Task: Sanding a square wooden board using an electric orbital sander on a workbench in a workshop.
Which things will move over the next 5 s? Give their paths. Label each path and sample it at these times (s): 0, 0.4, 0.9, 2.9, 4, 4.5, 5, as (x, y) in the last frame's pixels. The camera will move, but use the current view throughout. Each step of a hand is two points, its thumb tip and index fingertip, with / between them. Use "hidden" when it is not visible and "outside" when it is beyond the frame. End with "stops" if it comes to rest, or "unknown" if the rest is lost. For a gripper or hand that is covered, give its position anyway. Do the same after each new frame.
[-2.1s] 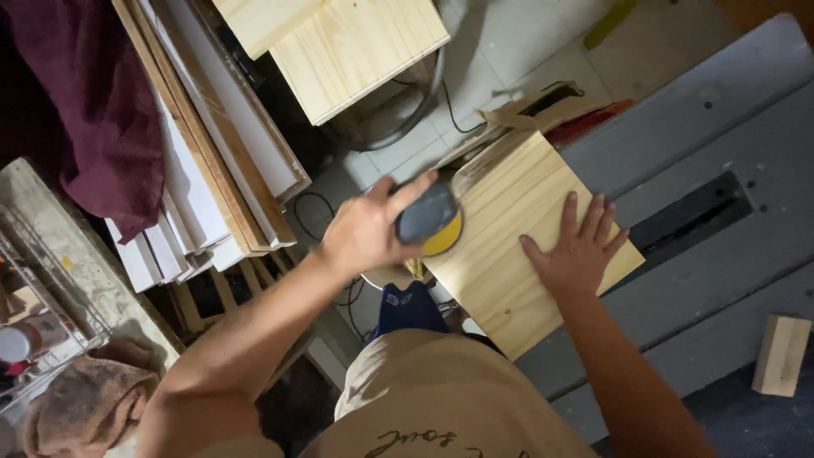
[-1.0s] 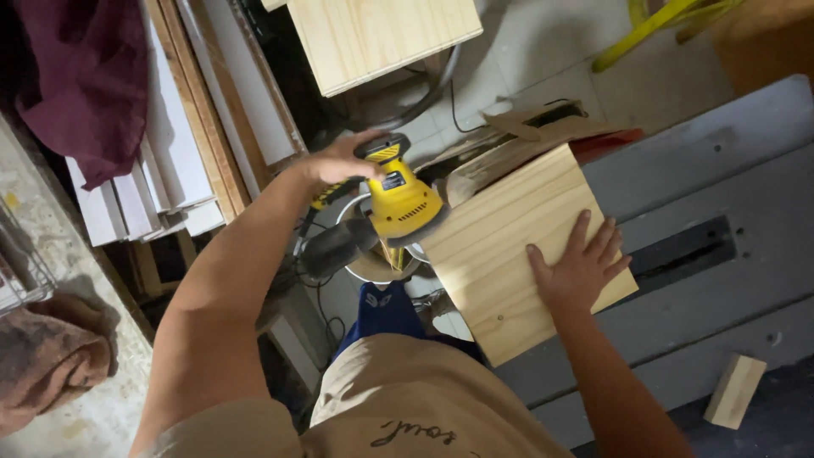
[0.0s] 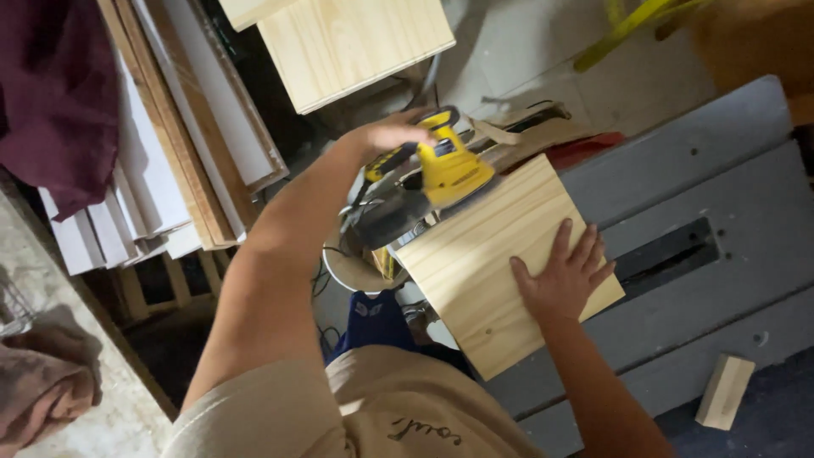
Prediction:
yellow and black orbital sander: (446, 165) (378, 215) (529, 155) hidden hidden hidden hidden
square pine board: (510, 265) (511, 265) (513, 274) (56, 344) outside outside outside
left hand: (434, 141)/(430, 114) (371, 200)/(370, 157) (523, 167)/(552, 87) unknown
right hand: (508, 257)/(568, 221) (508, 259)/(566, 223) (514, 260)/(568, 221) (109, 417)/(55, 384) (45, 375)/outside (27, 331)/outside (56, 313)/outside

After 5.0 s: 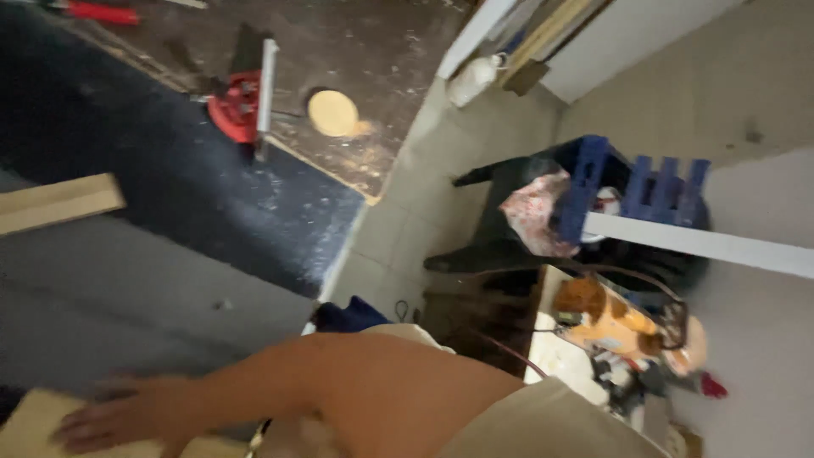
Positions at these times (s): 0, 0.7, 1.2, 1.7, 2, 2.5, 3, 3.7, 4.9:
yellow and black orbital sander: hidden (320, 207) (336, 140) (302, 243) (318, 226) (355, 140) (319, 225) (318, 288) (308, 209)
square pine board: (70, 433) (425, 212) stops
left hand: (135, 449)/(75, 395) (322, 231)/(291, 170) (326, 147)/(301, 88) (288, 247)/(271, 211) (295, 222)/(290, 200) (320, 139)/(314, 124) (296, 220)/(285, 193) (298, 303)/(287, 293) (293, 207)/(271, 173)
right hand: outside/(66, 451) (424, 234)/(450, 181) (426, 231)/(451, 178) (424, 232)/(455, 179) (425, 233)/(451, 180) (432, 233)/(457, 180) (429, 233)/(453, 180) stops

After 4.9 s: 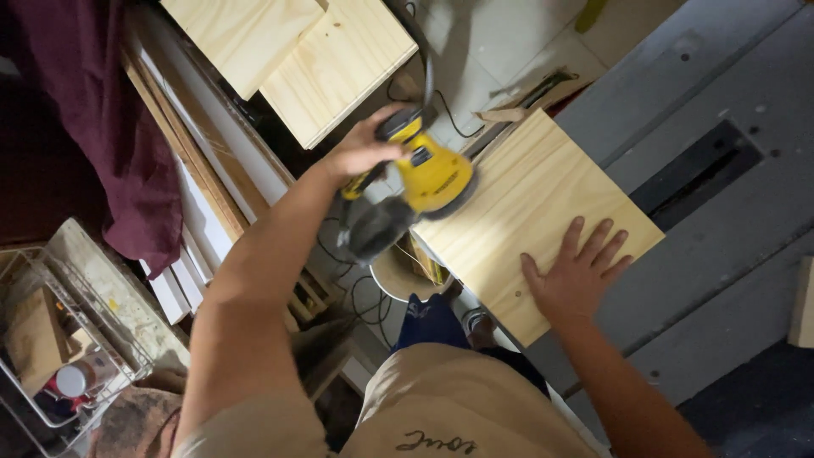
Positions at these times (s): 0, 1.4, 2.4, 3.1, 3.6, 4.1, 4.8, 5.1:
yellow and black orbital sander: (426, 167) (410, 191) (358, 211) (371, 199) (380, 178) (392, 167) (377, 203) (377, 187)
square pine board: (537, 228) (574, 204) (533, 220) (523, 230) stops
left hand: (416, 158)/(409, 109) (402, 193)/(384, 142) (333, 212)/(323, 185) (348, 195)/(341, 176) (361, 167)/(358, 137) (372, 151)/(375, 125) (354, 194)/(349, 178) (354, 178)/(348, 151)
right hand: (525, 255)/(581, 219) (588, 188)/(630, 144) (525, 210)/(556, 158) (504, 229)/(524, 170) stops

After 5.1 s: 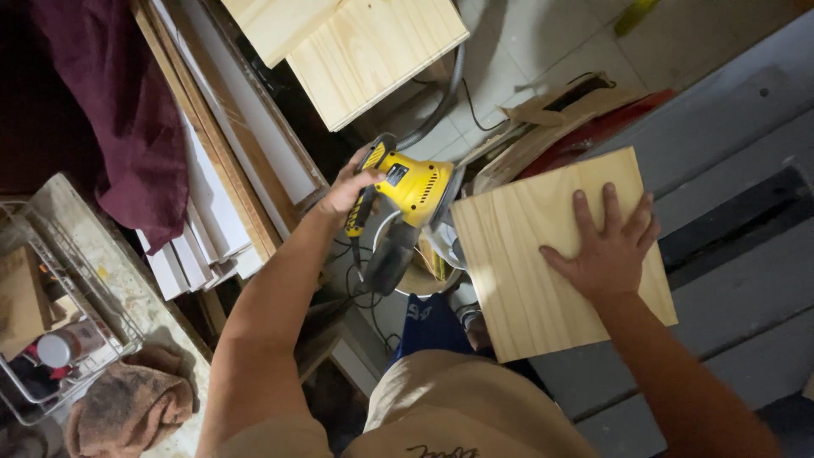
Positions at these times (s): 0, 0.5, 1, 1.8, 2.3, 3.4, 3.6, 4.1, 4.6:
yellow and black orbital sander: (408, 186) (405, 217) (444, 259) (521, 193) (516, 219) (479, 168) (417, 219) (450, 170) (456, 166)
square pine board: (563, 256) (563, 253) (566, 281) (549, 262) (548, 260) (550, 249) stops
left hand: (387, 174)/(381, 142) (397, 239)/(384, 162) (430, 295)/(447, 215) (498, 221)/(535, 149) (491, 250)/(525, 174) (469, 178)/(482, 95) (401, 229)/(405, 154) (438, 174)/(441, 108) (439, 159)/(445, 97)
right hand: (541, 250)/(576, 192) (514, 283)/(542, 239) (528, 372)/(515, 330) (565, 256)/(613, 222) (567, 254)/(616, 221) (545, 249)/(597, 211) stops

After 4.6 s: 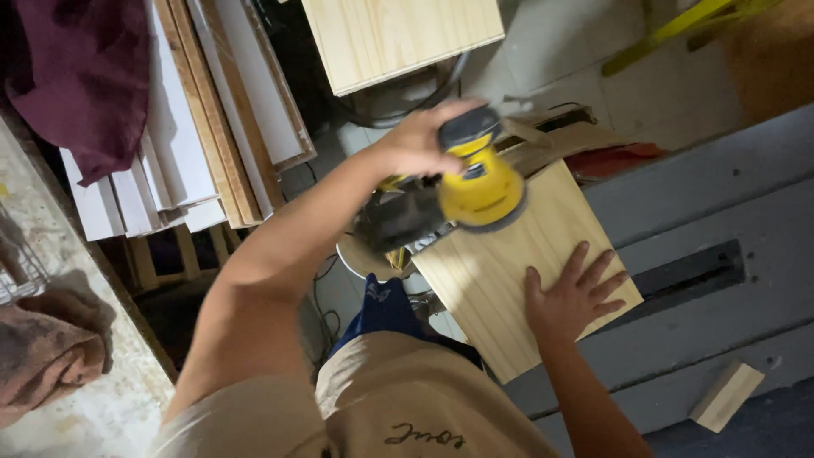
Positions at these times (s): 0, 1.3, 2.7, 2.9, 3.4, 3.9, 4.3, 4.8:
yellow and black orbital sander: (476, 173) (498, 147) (431, 240) (468, 189) (490, 157) (412, 207) (427, 202) (459, 206)
left hand: (461, 161)/(482, 100) (488, 132)/(499, 84) (422, 259)/(442, 179) (451, 194)/(475, 120) (478, 140)/(484, 95) (398, 185)/(400, 156) (423, 185)/(421, 146) (453, 211)/(468, 138)

